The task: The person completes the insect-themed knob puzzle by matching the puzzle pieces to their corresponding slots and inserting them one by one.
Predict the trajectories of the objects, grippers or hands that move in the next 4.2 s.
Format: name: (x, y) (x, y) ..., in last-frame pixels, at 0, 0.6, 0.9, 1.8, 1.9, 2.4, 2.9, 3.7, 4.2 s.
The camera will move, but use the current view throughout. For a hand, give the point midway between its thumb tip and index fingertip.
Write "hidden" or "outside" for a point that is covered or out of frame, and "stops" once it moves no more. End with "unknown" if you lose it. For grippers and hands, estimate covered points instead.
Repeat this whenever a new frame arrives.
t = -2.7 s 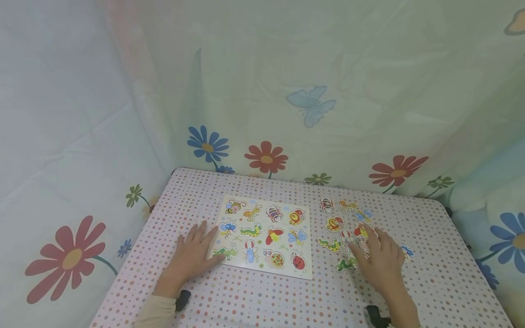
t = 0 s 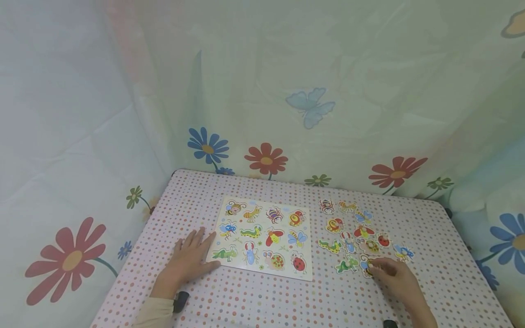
striped bee puzzle piece: (368, 266) (369, 266) (368, 266) (358, 258) (353, 255) (330, 241) (307, 231) (270, 220) (250, 212)
right hand: (380, 265) (380, 267) (380, 267) (371, 256) (366, 253) (343, 239) (322, 230) (283, 220) (266, 209)

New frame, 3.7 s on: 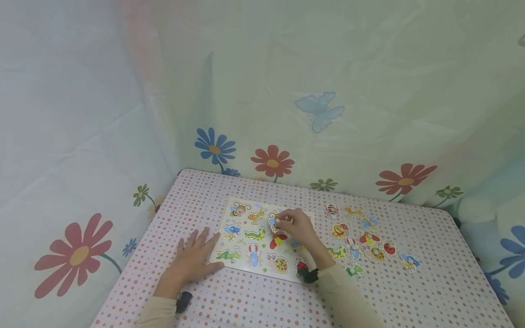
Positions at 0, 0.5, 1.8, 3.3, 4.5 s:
striped bee puzzle piece: (275, 222) (255, 214) (235, 209) stops
right hand: (288, 223) (271, 212) (248, 208) (254, 209) (290, 220)

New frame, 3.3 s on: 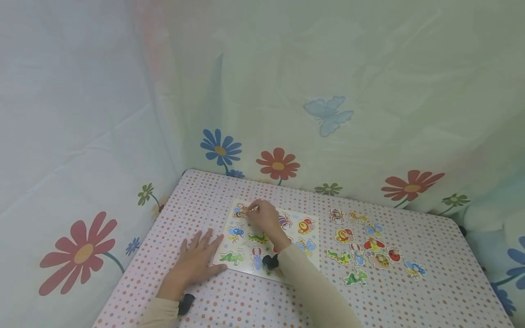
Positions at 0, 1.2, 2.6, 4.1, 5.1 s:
right hand: (258, 211) (295, 223) (356, 230) (373, 215) (372, 217)

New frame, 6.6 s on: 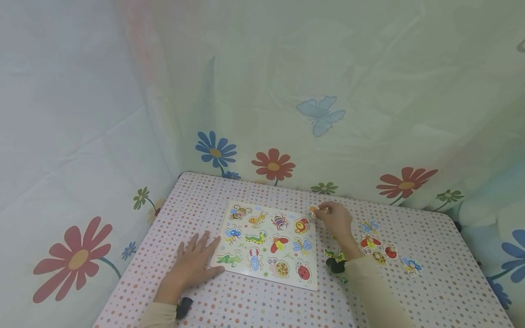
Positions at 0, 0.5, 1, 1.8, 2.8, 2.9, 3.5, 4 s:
orange ant puzzle piece: (316, 210) (298, 209) (281, 209) (257, 216) stops
right hand: (329, 209) (311, 208) (293, 207) (272, 214) (266, 219) (266, 220) (268, 217) (280, 217)

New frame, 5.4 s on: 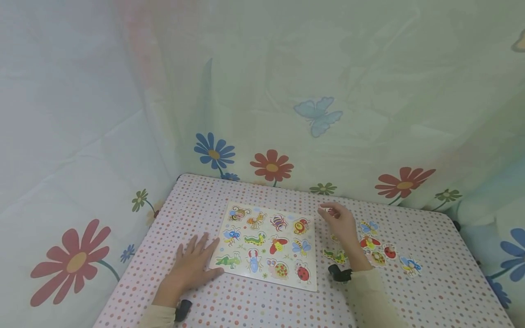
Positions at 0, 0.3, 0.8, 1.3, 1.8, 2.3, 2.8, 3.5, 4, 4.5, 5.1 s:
dark red spider puzzle piece: (332, 215) (332, 215) (332, 215) (332, 215) (331, 216) (330, 215) (323, 215) (304, 216) (289, 218) (280, 221) (278, 222)
right hand: (331, 208) (343, 205) (346, 208) (343, 213) (343, 214) (343, 212) (336, 213) (316, 214) (300, 216) (292, 218) (290, 221)

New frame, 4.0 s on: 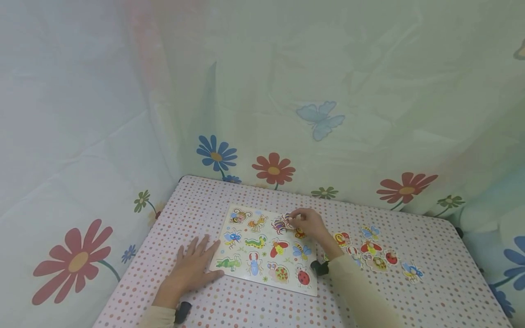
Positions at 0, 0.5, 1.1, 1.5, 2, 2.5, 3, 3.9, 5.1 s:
dark red spider puzzle piece: (290, 221) (281, 224) stops
right hand: (301, 219) (293, 221) (291, 224) (290, 225) (290, 225) (299, 215) (316, 218) (352, 227) (354, 237)

